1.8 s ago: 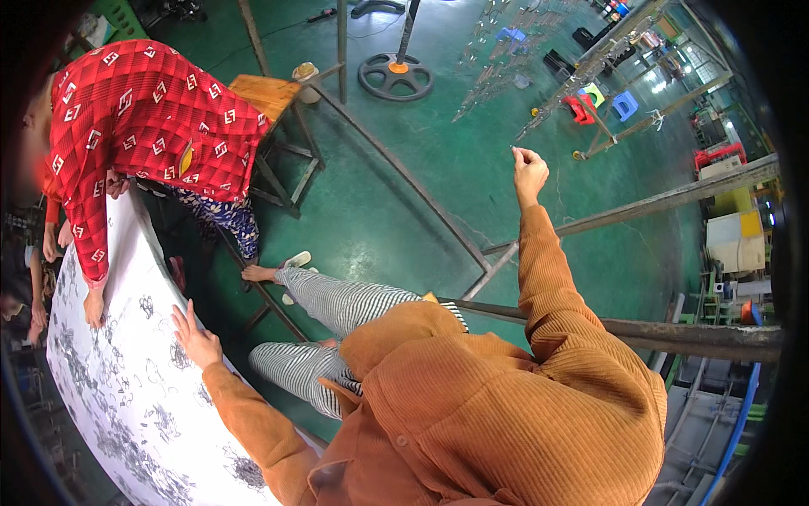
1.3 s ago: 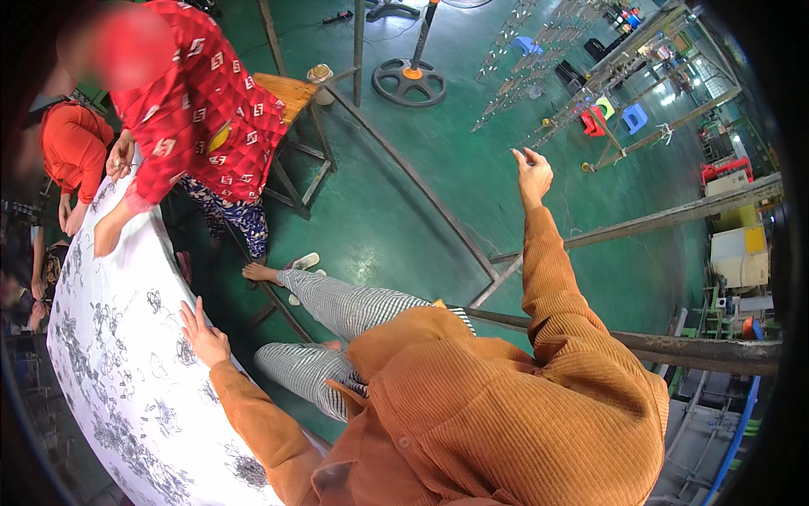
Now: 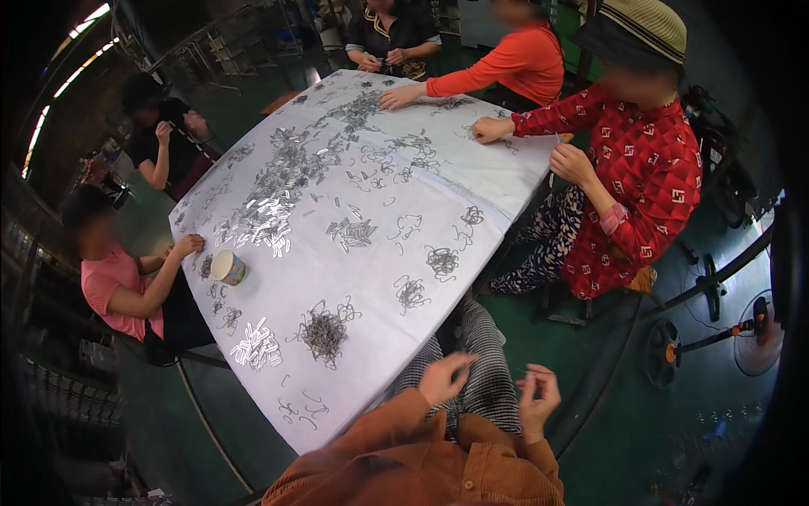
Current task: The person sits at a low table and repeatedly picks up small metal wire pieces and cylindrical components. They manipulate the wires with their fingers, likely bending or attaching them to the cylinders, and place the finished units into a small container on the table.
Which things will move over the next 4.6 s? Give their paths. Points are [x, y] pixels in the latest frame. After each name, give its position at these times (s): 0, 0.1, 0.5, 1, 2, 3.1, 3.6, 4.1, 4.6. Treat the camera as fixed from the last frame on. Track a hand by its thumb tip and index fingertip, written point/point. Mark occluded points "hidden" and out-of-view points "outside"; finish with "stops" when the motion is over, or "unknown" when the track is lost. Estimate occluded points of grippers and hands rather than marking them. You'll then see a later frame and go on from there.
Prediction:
left hand: [466, 372]/[476, 357] [462, 401]/[469, 383] [456, 388]/[458, 371] [454, 386]/[454, 382] [459, 389]/[458, 385] [456, 391]/[457, 386] [457, 415]/[451, 411] [454, 412]/[450, 412] [368, 265]/[377, 254]
right hand: [531, 377]/[532, 378] [497, 369]/[500, 370] [455, 380]/[459, 379] [458, 376]/[463, 376] [463, 377]/[464, 377] [469, 374]/[468, 375] [472, 367]/[472, 368] [467, 370]/[466, 371] [465, 370]/[464, 370]

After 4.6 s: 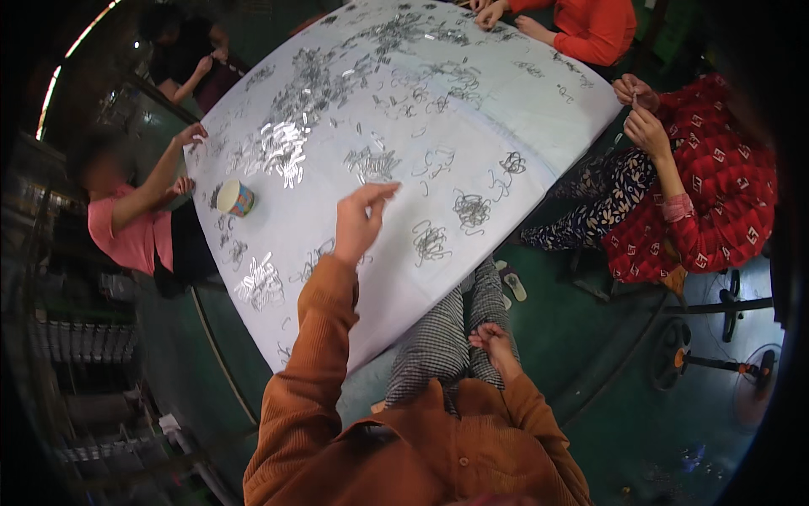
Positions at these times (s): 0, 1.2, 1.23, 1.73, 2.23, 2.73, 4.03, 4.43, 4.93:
left hand: [386, 206]/[398, 195] [410, 227]/[411, 218] [418, 257]/[420, 247] [452, 326]/[456, 314] [451, 331]/[455, 321] [457, 328]/[464, 317] [475, 311]/[483, 306] [472, 307]/[479, 299] [481, 311]/[485, 304]
right hand: [479, 328]/[479, 328] [463, 347]/[464, 343] [461, 349]/[461, 346] [461, 337]/[460, 334] [460, 337]/[460, 334] [502, 328]/[501, 323] [485, 491]/[469, 499] [364, 371]/[363, 375] [454, 193]/[450, 188]

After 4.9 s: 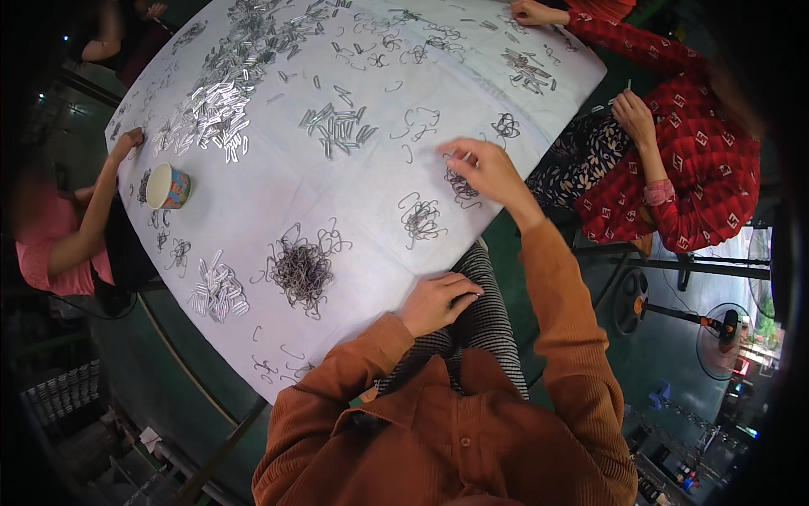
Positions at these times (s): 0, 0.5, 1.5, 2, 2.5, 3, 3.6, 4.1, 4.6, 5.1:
flat silver metal link: hidden hidden hidden hidden hidden hidden [321, 141] [387, 210] [464, 297] [462, 286]
bent wire hook: hidden hidden [389, 103] [476, 293] [473, 287] [474, 279] [471, 291] [467, 300] [466, 305] [466, 295]
left hand: [473, 298]/[478, 291] [478, 296]/[481, 289] [470, 294]/[474, 286] [463, 288]/[472, 278] [463, 288]/[474, 278] [463, 292]/[474, 268] [323, 148]/[328, 138] [399, 233]/[403, 220] [460, 302]/[460, 294] [460, 291]/[460, 282]
right hand: [445, 170]/[438, 162] [440, 113]/[430, 103] [398, 112]/[394, 108] [474, 296]/[475, 294] [476, 293]/[479, 294] [478, 288]/[480, 288] [474, 293]/[475, 293] [473, 304]/[473, 302] [471, 306]/[470, 305] [474, 299]/[473, 298]

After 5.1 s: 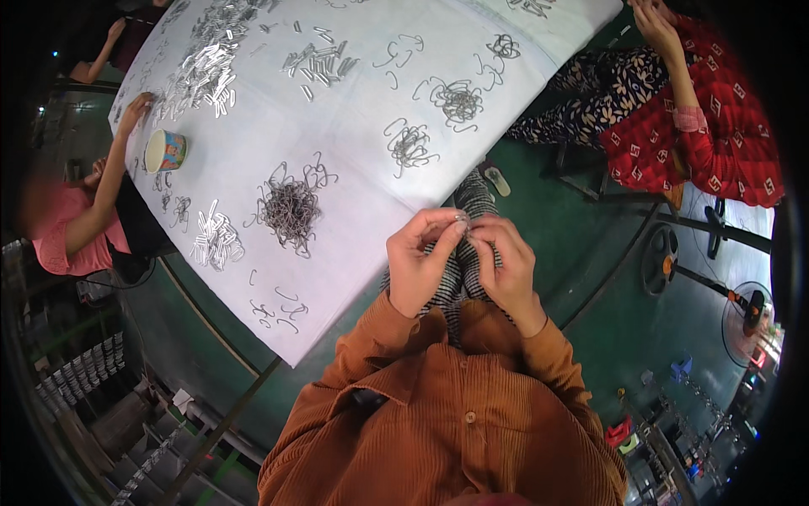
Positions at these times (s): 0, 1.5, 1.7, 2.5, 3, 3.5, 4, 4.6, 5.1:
flat silver metal link: [463, 220] hidden hidden [471, 246] hidden hidden hidden hidden hidden
flat silver metal link: [307, 92] [307, 92] [307, 92] [307, 92] [307, 92] [308, 88] [480, 235] [485, 247] [478, 236]
bent wire hook: hidden [392, 83] [391, 99] [478, 249] [489, 253] [497, 242] [482, 243] hidden hidden
left hand: [459, 225]/[460, 215] [472, 245]/[478, 232] [472, 240]/[474, 231] [466, 254]/[460, 226] [480, 254]/[481, 225] [310, 91]/[297, 90] [473, 233]/[475, 222] [478, 249]/[485, 239] [465, 240]/[470, 233]
right hand: [477, 235]/[476, 233] [401, 84]/[398, 76] [406, 106]/[398, 99] [484, 252]/[485, 247] [500, 254]/[503, 254] [501, 248]/[506, 250] [488, 248]/[490, 248] [486, 245]/[489, 239] [449, 58]/[451, 55]

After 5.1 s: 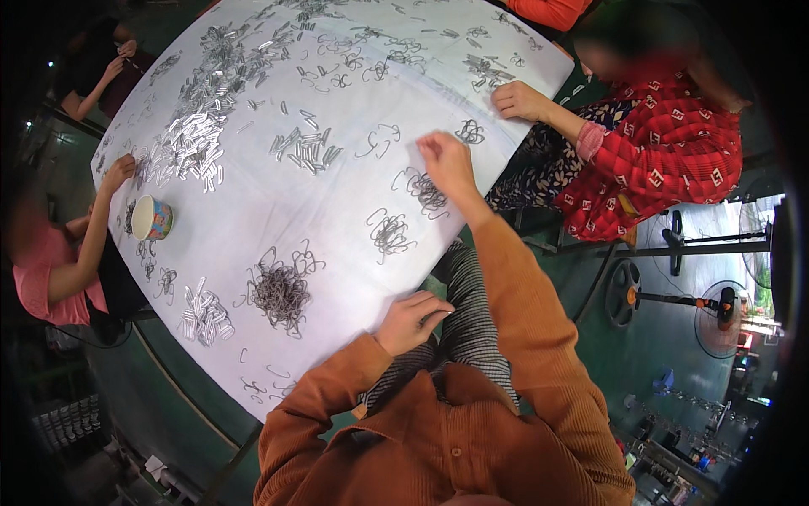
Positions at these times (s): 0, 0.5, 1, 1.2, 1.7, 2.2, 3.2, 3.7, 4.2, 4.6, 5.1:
flat silver metal link: [461, 310] [454, 303] [447, 296] [444, 292] [439, 289] [440, 287] hidden hidden hidden hidden hidden
flat silver metal link: hidden hidden hidden hidden hidden hidden hidden [324, 159] [381, 231] [444, 309] [445, 316]
bent wire hook: hidden hidden [404, 127] [417, 160] [446, 288] [441, 281] [441, 314] [441, 314] [444, 315] [444, 319] hidden
left hand: [445, 314]/[450, 308] [440, 311]/[444, 302] [440, 303]/[446, 296] [436, 297]/[441, 289] [432, 292]/[433, 272] [435, 296]/[435, 273] [314, 153]/[326, 143] [326, 168]/[333, 159] [378, 249]/[385, 235] [441, 314]/[439, 302] [444, 320]/[443, 310]
right hand: [424, 146]/[425, 143] [406, 143]/[408, 136] [407, 137]/[407, 135] [426, 165]/[425, 161] [449, 289]/[449, 287] [444, 284]/[445, 280] [447, 318]/[450, 313] [444, 318]/[445, 313] [447, 320]/[449, 314] stops

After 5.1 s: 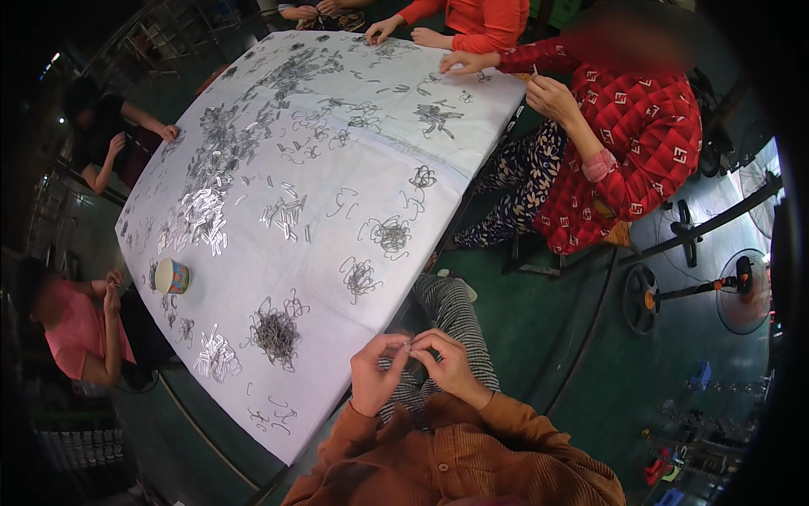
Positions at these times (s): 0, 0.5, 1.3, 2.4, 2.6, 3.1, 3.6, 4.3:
bent wire hook: hidden hidden [355, 219] [355, 219] [355, 219] [355, 219] [350, 223] [368, 268]
right hand: [414, 353]/[415, 349] [425, 349]/[427, 339] outside [367, 186]/[367, 184] [368, 183]/[370, 181] [361, 196]/[364, 195] [359, 215]/[362, 213] [381, 262]/[374, 260]

